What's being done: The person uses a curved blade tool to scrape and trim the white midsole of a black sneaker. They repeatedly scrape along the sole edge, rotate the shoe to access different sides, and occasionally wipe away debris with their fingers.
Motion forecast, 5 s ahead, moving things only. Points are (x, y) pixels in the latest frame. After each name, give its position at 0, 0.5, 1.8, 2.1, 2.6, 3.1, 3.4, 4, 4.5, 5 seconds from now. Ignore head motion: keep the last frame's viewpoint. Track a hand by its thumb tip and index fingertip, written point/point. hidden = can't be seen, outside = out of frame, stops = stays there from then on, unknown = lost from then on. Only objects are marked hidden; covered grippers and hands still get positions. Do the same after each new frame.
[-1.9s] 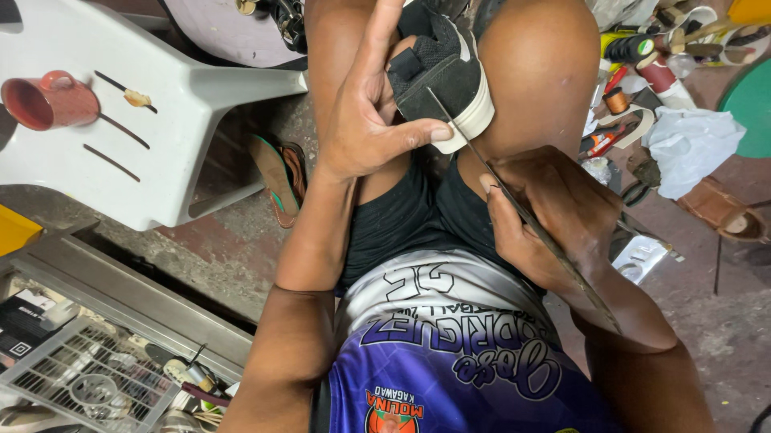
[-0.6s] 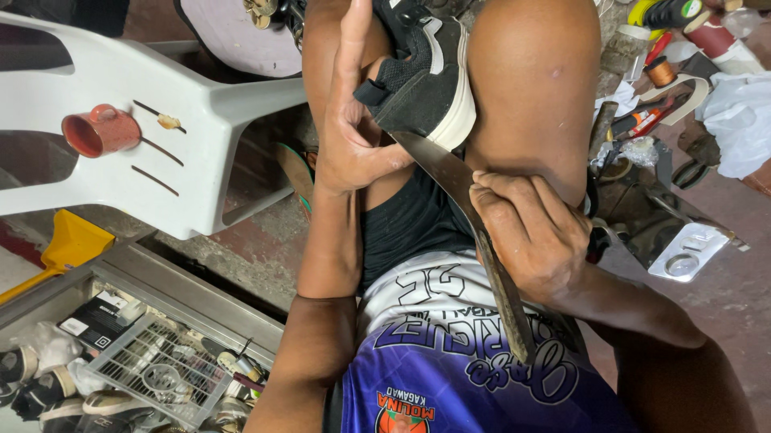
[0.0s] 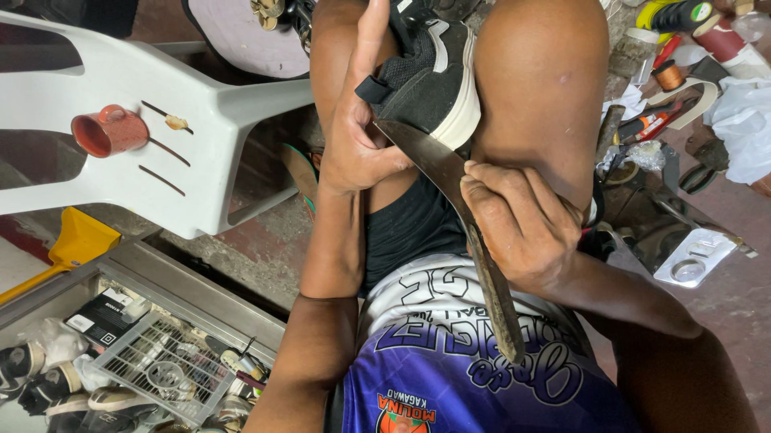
curved metal blade tool: (470, 219) (478, 226) (520, 217) (482, 234) (483, 224) (483, 229) (487, 229) (482, 223) (475, 221) (492, 225)
left hand: (431, 159)/(379, 9) (426, 154)/(359, 9) (431, 151)/(370, 7) (436, 159)/(357, 8) (431, 158)/(362, 14) (432, 156)/(366, 12) (438, 152)/(371, 12) (432, 159)/(378, 15) (439, 161)/(390, 19) (434, 154)/(375, 12)
right hand: (472, 192)/(475, 175) (472, 188)/(478, 176) (483, 180)/(501, 177) (481, 195)/(482, 186) (480, 197)/(484, 181) (483, 197)/(486, 186) (487, 197)/(490, 186) (485, 194)/(486, 181) (469, 190)/(473, 172) (492, 209)/(485, 167)

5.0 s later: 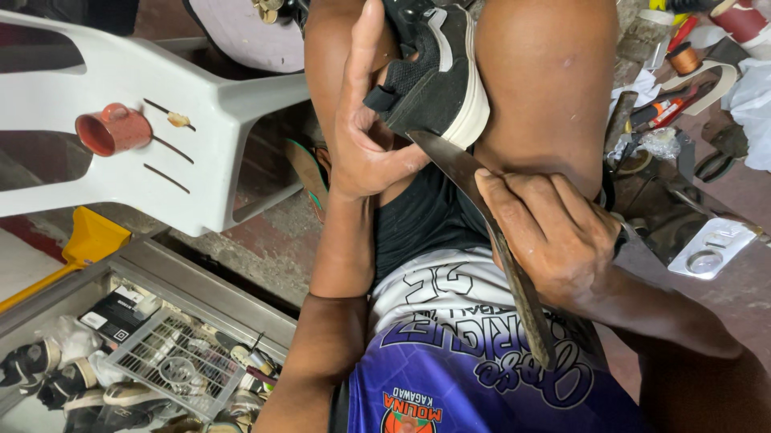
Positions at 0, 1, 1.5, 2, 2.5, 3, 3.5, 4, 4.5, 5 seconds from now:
left hand: (435, 158)/(372, 12) (448, 158)/(383, 8) (438, 160)/(370, 10) (433, 149)/(355, 9) (434, 154)/(377, 10) (447, 150)/(379, 12) (448, 146)/(373, 17) (432, 169)/(379, 18) (442, 165)/(387, 20) (440, 155)/(375, 9)
right hand: (495, 212)/(488, 170) (482, 191)/(476, 162) (485, 192)/(478, 159) (502, 199)/(493, 165) (484, 179)/(483, 160) (475, 177)/(474, 156) (478, 181)/(475, 158) (490, 195)/(484, 168) (481, 188)/(477, 164) (486, 188)/(484, 161)

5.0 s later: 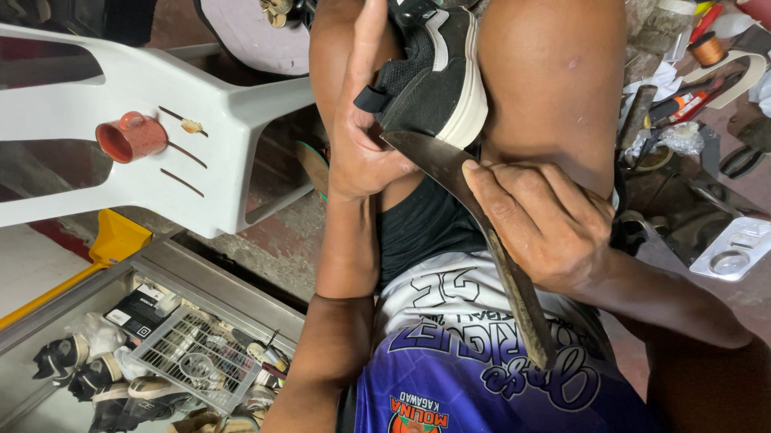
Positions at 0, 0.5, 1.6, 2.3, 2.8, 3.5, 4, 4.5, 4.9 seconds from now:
black sneaker with white midsole: (432, 78) (425, 80) (428, 82) (427, 83) (429, 82) (427, 86) (369, 87) (364, 105) (382, 104)
curved metal blade tool: (485, 226) (498, 227) (519, 225) (514, 230) (509, 236) (534, 241) (605, 187) (543, 123) (481, 140)
left hand: (437, 155)/(369, 6) (419, 158)/(355, 12) (437, 152)/(365, 10) (430, 158)/(372, 14) (434, 159)/(378, 22) (432, 162)/(384, 7) (390, 152)/(316, 6) (370, 147)/(335, 18) (390, 145)/(369, 28)
right hand: (485, 189)/(481, 161) (493, 185)/(484, 159) (515, 197)/(507, 165) (517, 196)/(504, 165) (508, 193)/(499, 168) (511, 199)/(510, 178) (576, 186)/(607, 85) (474, 121)/(471, 123) (419, 134)/(413, 118)

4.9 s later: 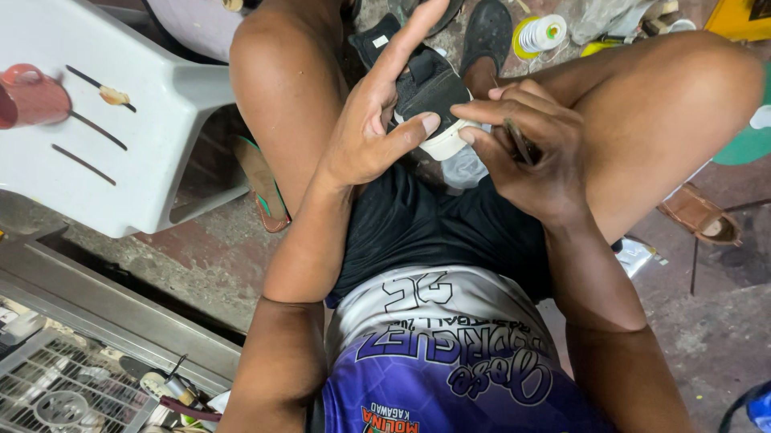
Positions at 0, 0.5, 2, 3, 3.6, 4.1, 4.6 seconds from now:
black sneaker with white midsole: (428, 94) (436, 93) (442, 88) (451, 87) (454, 92) stops
curved metal blade tool: (518, 140) (506, 147) (532, 278) (498, 266) (503, 264) stops
left hand: (429, 134)/(429, 21) (434, 132)/(435, 20) (446, 145)/(411, 6) (455, 160)/(405, 12) (455, 157)/(407, 19) (454, 161)/(404, 21) (458, 164)/(415, 24)
right hand: (457, 128)/(459, 111) (463, 126)/(476, 127) (490, 309)/(495, 266) (442, 306)/(472, 266) (445, 301)/(477, 264) (450, 305)/(479, 261) (451, 304)/(485, 262)

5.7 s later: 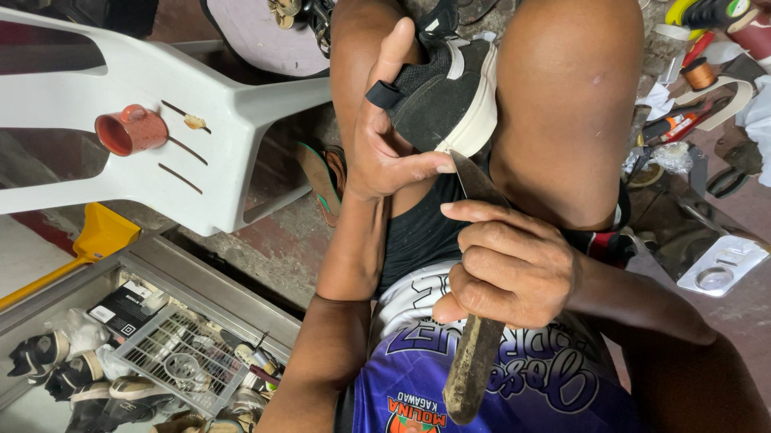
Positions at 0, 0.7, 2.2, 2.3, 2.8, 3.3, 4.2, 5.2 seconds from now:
curved metal blade tool: (487, 279) (488, 278) (484, 276) (483, 274) (486, 276) (497, 272) (504, 275) (477, 279)
left hand: (457, 171)/(403, 38) (454, 170)/(406, 43) (455, 166)/(414, 52) (454, 166)/(410, 50) (454, 167)/(414, 47) (449, 157)/(395, 31) (450, 158)/(394, 24) (436, 164)/(397, 46)
right hand: (426, 321)/(464, 276) (426, 321)/(465, 275) (422, 316)/(461, 272) (421, 316)/(460, 270) (423, 317)/(463, 271) (432, 308)/(470, 265) (448, 317)/(478, 269) (413, 314)/(450, 275)

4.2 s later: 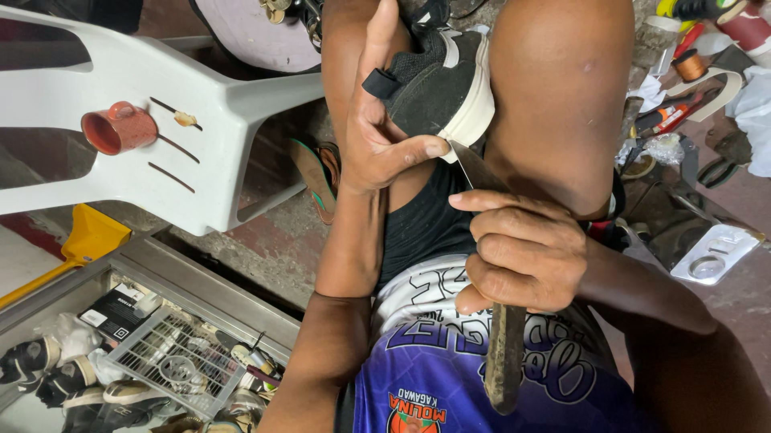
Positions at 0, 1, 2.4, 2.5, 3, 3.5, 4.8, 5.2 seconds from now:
black sneaker with white midsole: (440, 87) (437, 93) (445, 92) (445, 90) (444, 90) (445, 91) (441, 92) (415, 86)
curved metal blade tool: (506, 267) (479, 271) (475, 268) (475, 265) (480, 265) (477, 268) (482, 260) (542, 312)
left hand: (449, 150)/(391, 14) (435, 156)/(395, 37) (446, 154)/(411, 33) (448, 153)/(411, 28) (449, 156)/(401, 24) (452, 155)/(405, 34) (452, 150)/(403, 19) (432, 137)/(368, 4)
right hand: (450, 311)/(479, 262) (414, 308)/(452, 268) (412, 292)/(442, 259) (413, 288)/(443, 256) (416, 287)/(448, 257) (415, 296)/(449, 261) (420, 275)/(451, 257) (471, 285)/(485, 270)

